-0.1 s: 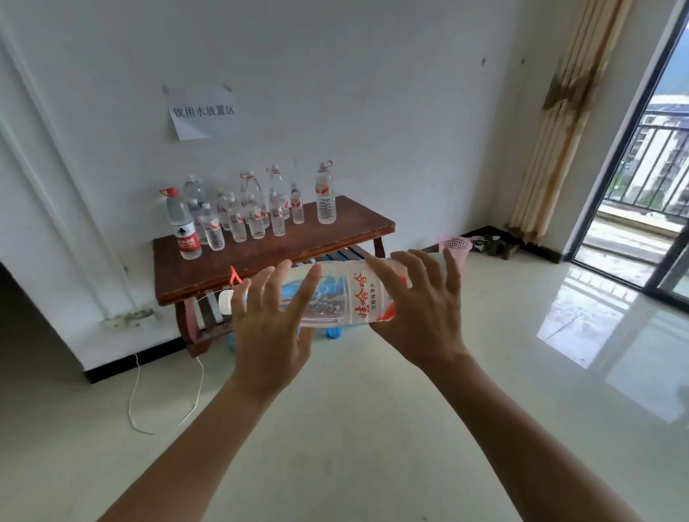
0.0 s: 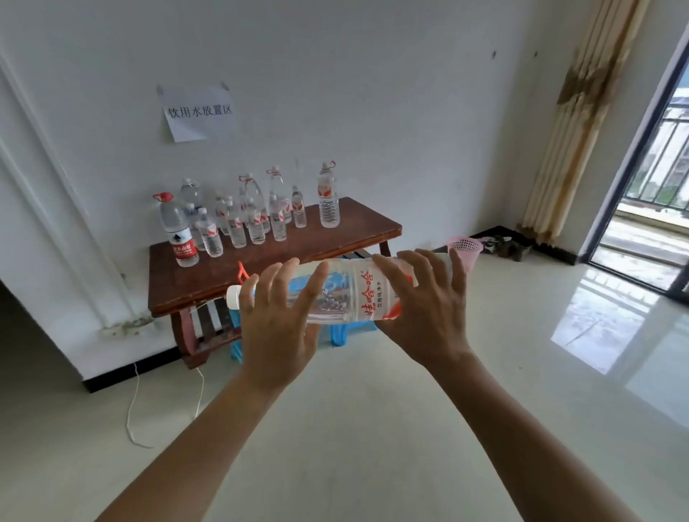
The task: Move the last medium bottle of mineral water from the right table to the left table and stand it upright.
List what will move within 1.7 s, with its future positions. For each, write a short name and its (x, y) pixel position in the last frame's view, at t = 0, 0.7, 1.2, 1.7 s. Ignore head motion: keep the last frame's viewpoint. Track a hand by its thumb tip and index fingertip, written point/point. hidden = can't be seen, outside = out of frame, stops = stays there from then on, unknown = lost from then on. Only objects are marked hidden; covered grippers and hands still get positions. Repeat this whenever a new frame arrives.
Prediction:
clear water bottle with red and white label: (348, 291) (288, 201) (304, 183) (319, 192)
left hand: (314, 318)/(316, 262) (276, 220)/(272, 184) (293, 187)/(262, 169) (296, 180)/(295, 183)
right hand: (374, 306)/(384, 256) (303, 211)/(303, 182) (317, 194)/(319, 171) (326, 202)/(330, 190)

